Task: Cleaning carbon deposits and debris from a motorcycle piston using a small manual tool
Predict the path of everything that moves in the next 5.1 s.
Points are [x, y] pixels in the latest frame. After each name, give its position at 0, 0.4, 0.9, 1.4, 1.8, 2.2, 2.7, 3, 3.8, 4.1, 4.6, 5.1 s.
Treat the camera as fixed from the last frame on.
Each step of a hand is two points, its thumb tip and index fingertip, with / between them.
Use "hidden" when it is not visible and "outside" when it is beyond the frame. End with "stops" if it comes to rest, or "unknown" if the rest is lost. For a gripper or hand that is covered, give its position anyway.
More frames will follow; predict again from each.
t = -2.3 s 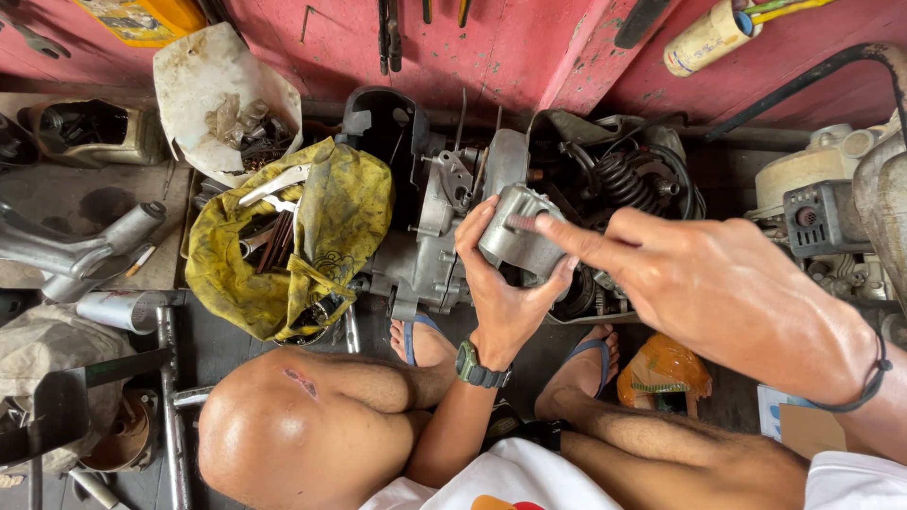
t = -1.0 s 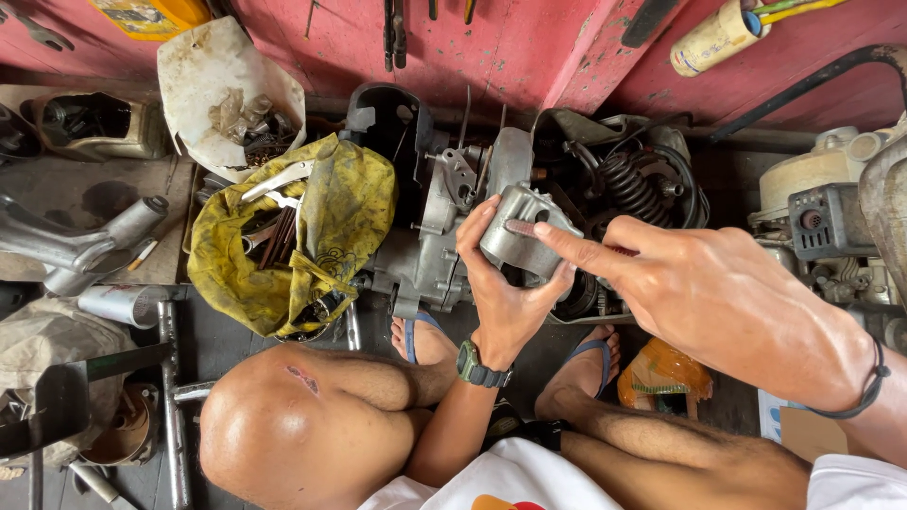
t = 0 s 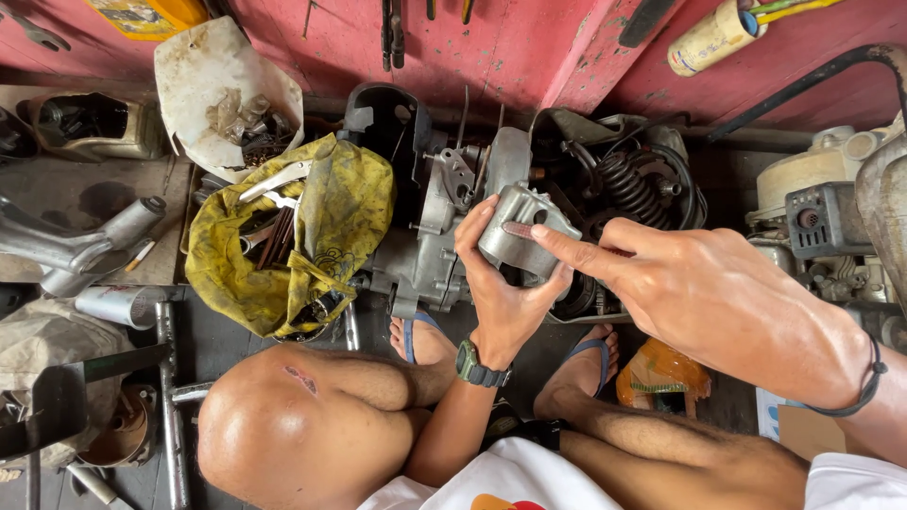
small red-handled brush: [540, 237] [543, 230] [555, 209] [546, 226] [547, 224] [555, 208] [541, 227] [539, 233] [554, 205] [552, 210] [536, 233] [552, 209]
right hand: [632, 280]/[543, 229] [633, 271]/[547, 220] [636, 255]/[555, 195] [635, 269]/[545, 218] [636, 269]/[545, 212] [639, 261]/[553, 197] [630, 269]/[539, 217] [633, 276]/[541, 222] [636, 254]/[554, 190] [637, 258]/[550, 197] [625, 279]/[536, 228] [637, 259]/[553, 194]

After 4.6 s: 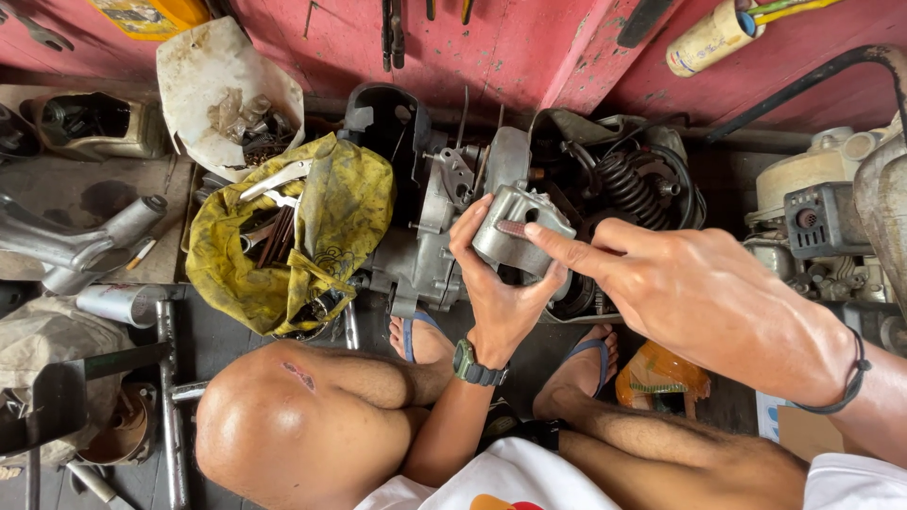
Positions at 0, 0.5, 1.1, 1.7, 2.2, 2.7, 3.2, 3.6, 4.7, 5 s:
small red-handled brush: [534, 234] [550, 209] [551, 209] [548, 212] [540, 229] [541, 225] [545, 213] [542, 225] [544, 215] [542, 223]
right hand: [623, 279]/[534, 228] [634, 260]/[551, 195] [631, 255]/[552, 191] [629, 259]/[547, 199] [618, 271]/[541, 216] [623, 275]/[539, 215] [634, 262]/[546, 200] [626, 269]/[541, 217] [630, 256]/[546, 200] [630, 268]/[541, 213]

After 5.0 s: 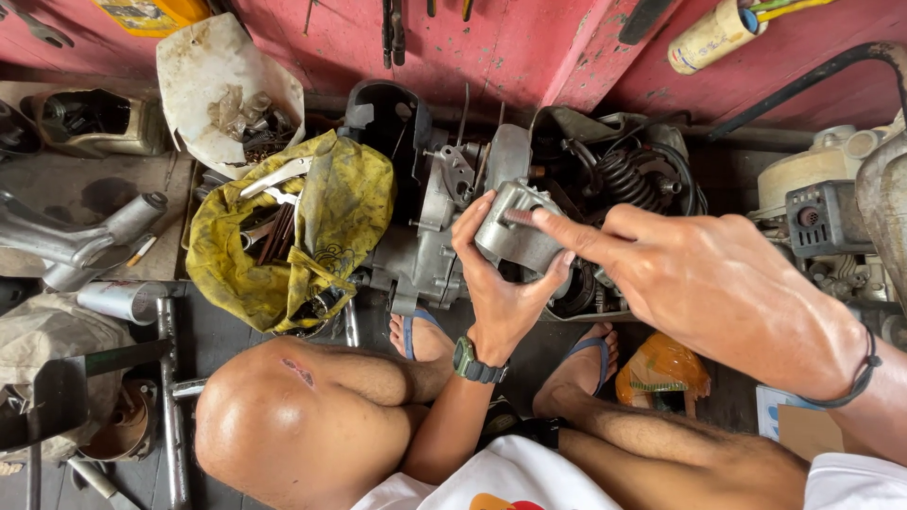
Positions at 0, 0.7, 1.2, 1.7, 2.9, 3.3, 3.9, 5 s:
right hand: [631, 267]/[542, 211] [633, 249]/[551, 188] [624, 271]/[540, 216] [635, 261]/[547, 198] [630, 262]/[545, 206] [624, 264]/[545, 210] [622, 273]/[539, 216] [629, 252]/[552, 193]

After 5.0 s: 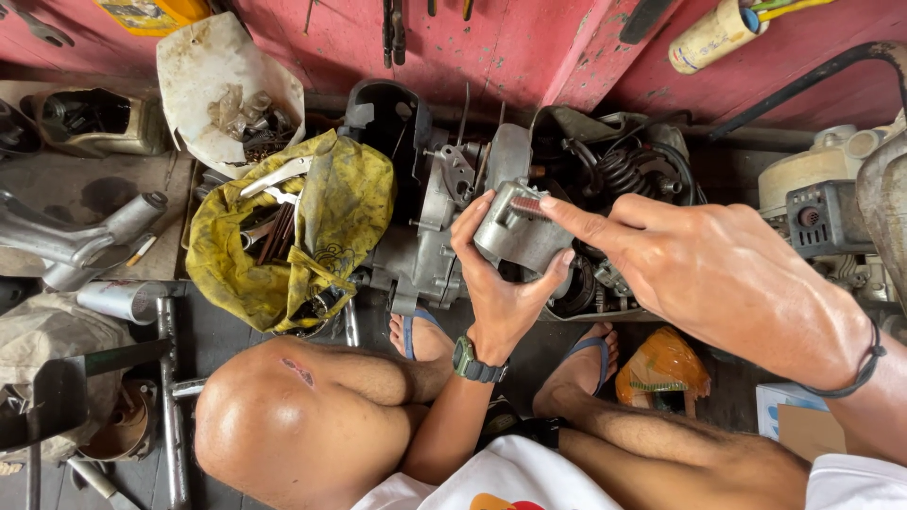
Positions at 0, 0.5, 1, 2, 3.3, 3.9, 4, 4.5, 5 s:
small red-handled brush: [548, 210] [543, 217] [551, 202] [539, 225] [537, 226] [539, 225] [543, 216] [539, 224] [545, 213]
right hand: [628, 251]/[551, 192] [624, 257]/[543, 203] [631, 249]/[552, 187] [623, 267]/[540, 215] [621, 267]/[540, 217] [624, 266]/[539, 213] [622, 254]/[544, 201] [620, 266]/[540, 212] [622, 256]/[545, 201]

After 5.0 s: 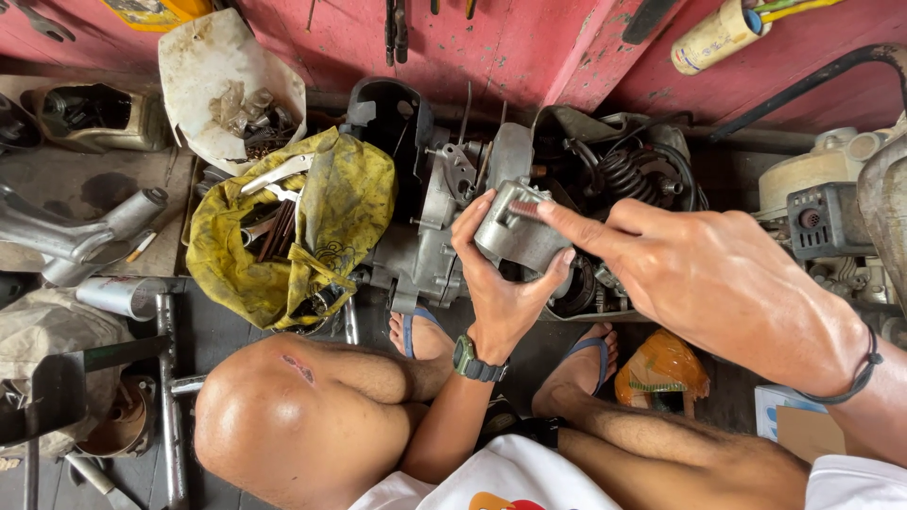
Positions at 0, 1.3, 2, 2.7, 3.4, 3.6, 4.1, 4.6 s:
small red-handled brush: [547, 213] [553, 205] [561, 190] [532, 239] [544, 213] [538, 228] [552, 202] [543, 221]
right hand: [625, 257]/[547, 200] [632, 244]/[555, 189] [643, 238]/[562, 175] [621, 281]/[530, 231] [623, 251]/[546, 198] [624, 269]/[538, 219] [631, 244]/[558, 185] [623, 259]/[548, 208]

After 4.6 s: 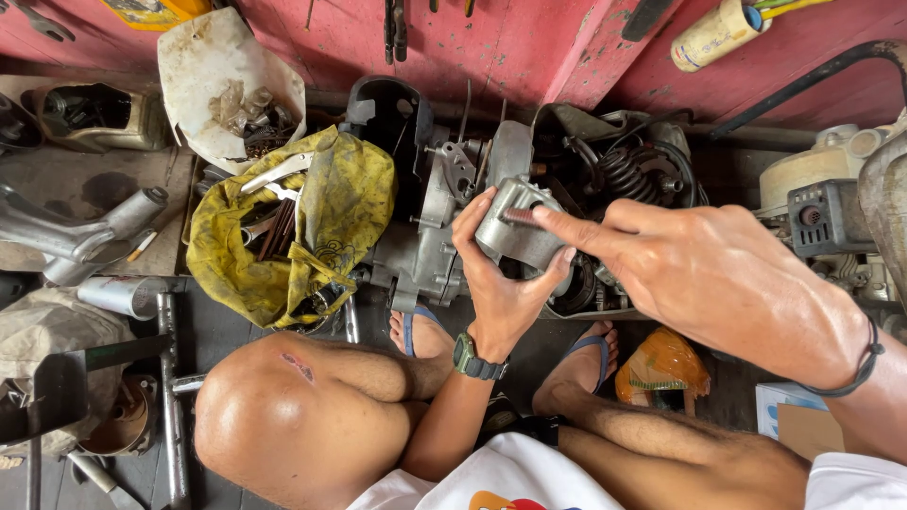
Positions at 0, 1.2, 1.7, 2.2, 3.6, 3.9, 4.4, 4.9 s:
small red-handled brush: [543, 220] [538, 223] [551, 199] [540, 219] [554, 194] [542, 197] [541, 213] [555, 195]
right hand: [623, 257]/[548, 206] [622, 265]/[541, 212] [633, 238]/[557, 180] [621, 255]/[547, 206] [632, 239]/[559, 179] [625, 240]/[548, 182] [618, 255]/[543, 201] [616, 229]/[559, 186]

